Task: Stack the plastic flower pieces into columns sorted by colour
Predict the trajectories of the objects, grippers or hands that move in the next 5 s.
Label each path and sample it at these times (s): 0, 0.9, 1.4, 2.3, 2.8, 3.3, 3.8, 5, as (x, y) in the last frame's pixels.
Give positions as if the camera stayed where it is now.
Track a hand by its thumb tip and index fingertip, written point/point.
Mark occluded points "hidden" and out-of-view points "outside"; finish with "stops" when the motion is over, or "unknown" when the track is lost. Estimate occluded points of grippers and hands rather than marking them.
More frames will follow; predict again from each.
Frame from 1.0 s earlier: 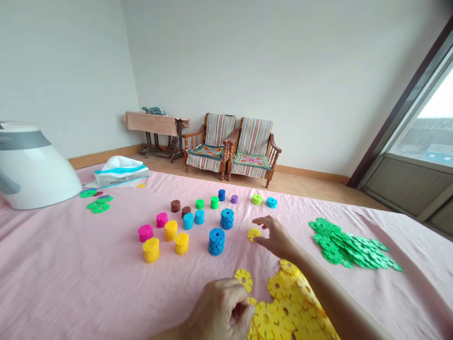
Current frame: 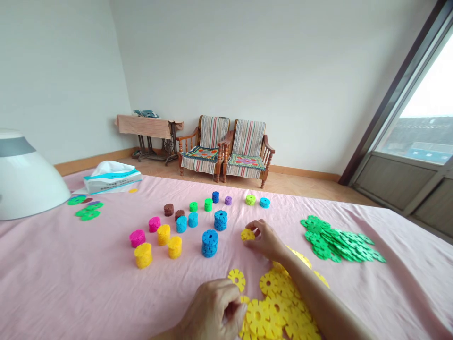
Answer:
yellow plastic flower piece: (236, 280) (236, 280) (239, 280) (232, 268) (245, 235) stops
left hand: (233, 306)/(231, 319) (226, 302)/(222, 315) (232, 293)/(226, 311) (230, 263)/(227, 281) (233, 269)/(227, 285) (232, 270)/(226, 286) (232, 270)/(226, 286) (234, 273)/(228, 287)
right hand: (248, 242)/(246, 230) (252, 275)/(238, 264) (245, 296)/(232, 275) (234, 286)/(228, 260) (245, 241)/(245, 232) (244, 243)/(244, 233) (250, 235)/(250, 227) (271, 254)/(270, 252)

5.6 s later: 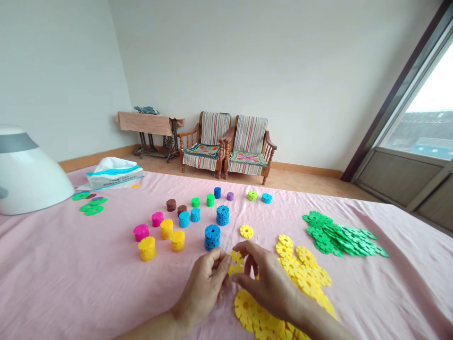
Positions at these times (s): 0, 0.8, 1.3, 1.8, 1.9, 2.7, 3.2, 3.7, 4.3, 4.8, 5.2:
yellow plastic flower piece: (236, 263) (250, 227) (247, 228) stops
yellow plastic flower piece: hidden hidden (263, 275) (263, 275) (263, 275) (263, 275) (263, 275) (263, 275) (263, 275) (248, 254) (230, 256)
right hand: (239, 276)/(234, 255) (252, 231)/(252, 223) (248, 234)/(248, 226) (249, 236)/(247, 226) (250, 236)/(247, 226) (250, 237)/(245, 225) (249, 237)/(245, 224) (250, 237)/(246, 224) (269, 268)/(263, 260) (255, 254)/(256, 255) (242, 271)/(227, 244)

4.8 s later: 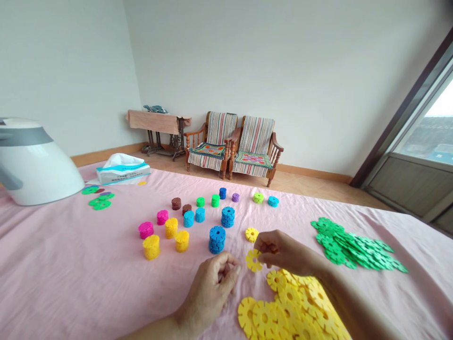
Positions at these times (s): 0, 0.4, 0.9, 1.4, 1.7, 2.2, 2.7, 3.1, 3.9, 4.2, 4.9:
yellow plastic flower piece: (254, 260) (236, 261) (262, 221) (253, 232) (253, 233) (252, 236) (237, 253) (237, 256) (253, 233) stops
left hand: (243, 265)/(239, 274) (237, 257)/(232, 275) (238, 257)/(234, 272) (240, 258)/(236, 276) (240, 260)/(235, 277) (240, 259)/(235, 273) (237, 255)/(231, 271) (235, 254)/(229, 274) (237, 257)/(234, 274) stops
right hand: (262, 260)/(262, 261) (248, 278)/(233, 248) (260, 227)/(261, 218) (254, 238)/(253, 227) (255, 239)/(253, 228) (255, 246)/(249, 231) (242, 265)/(233, 241) (244, 270)/(232, 246) (257, 239)/(254, 229) stops

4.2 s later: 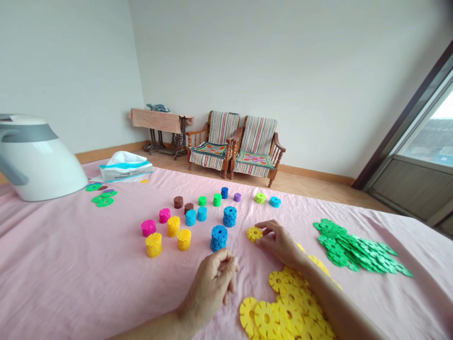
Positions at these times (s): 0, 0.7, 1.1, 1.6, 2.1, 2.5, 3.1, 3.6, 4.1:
yellow plastic flower piece: (250, 313) (250, 313) (250, 313) (250, 313) (250, 313) (248, 309) (247, 305) (244, 304) (252, 277)
left hand: (240, 256)/(235, 273) (241, 257)/(235, 274) (241, 258)/(236, 275) (241, 260)/(234, 275) (254, 332)/(256, 294) outside/(264, 303) (246, 327)/(257, 304) (242, 322)/(246, 299) (259, 287)/(254, 269)
right hand: (259, 240)/(255, 229) (258, 240)/(254, 228) (259, 241)/(254, 228) (260, 233)/(256, 225) (294, 226)/(288, 230) (297, 229)/(291, 234) (294, 235)/(290, 237) (294, 235)/(289, 238) (285, 246)/(279, 250)

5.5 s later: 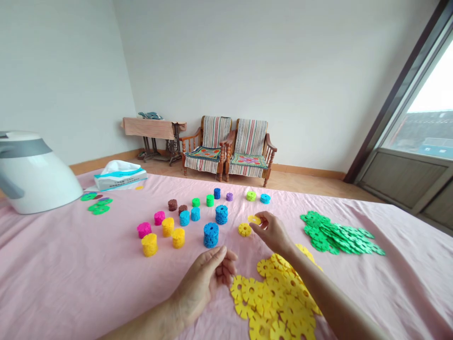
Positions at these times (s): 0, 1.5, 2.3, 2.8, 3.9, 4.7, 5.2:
yellow plastic flower piece: (254, 220) (245, 229) (245, 229) (245, 229) hidden hidden hidden
yellow plastic flower piece: hidden (248, 289) (248, 289) (252, 292) (250, 228) (247, 226) (249, 229)
left hand: (227, 247)/(237, 260) (233, 255)/(238, 266) (241, 272)/(242, 279) (251, 311)/(264, 286) (251, 234)/(250, 228) (249, 231)/(247, 225) (258, 244)/(258, 236)
right hand: (253, 224)/(255, 219) (250, 234)/(244, 225) (255, 230)/(250, 221) (275, 222)/(270, 223) stops

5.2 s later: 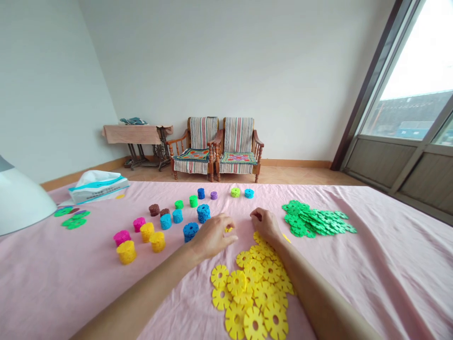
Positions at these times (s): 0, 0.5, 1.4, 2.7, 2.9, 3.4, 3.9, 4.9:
yellow plastic flower piece: (243, 259) (243, 259) (227, 221) (227, 223) (227, 223) (227, 223) hidden hidden
yellow plastic flower piece: hidden hidden hidden hidden (255, 252) (251, 253) (236, 220) (227, 222)
left hand: (235, 238)/(236, 231) (242, 272)/(251, 255) (228, 227)/(226, 219) (253, 258)/(259, 248) (260, 263)/(261, 249) (252, 263)/(256, 248) (235, 229)/(237, 220) (227, 227)/(226, 224)

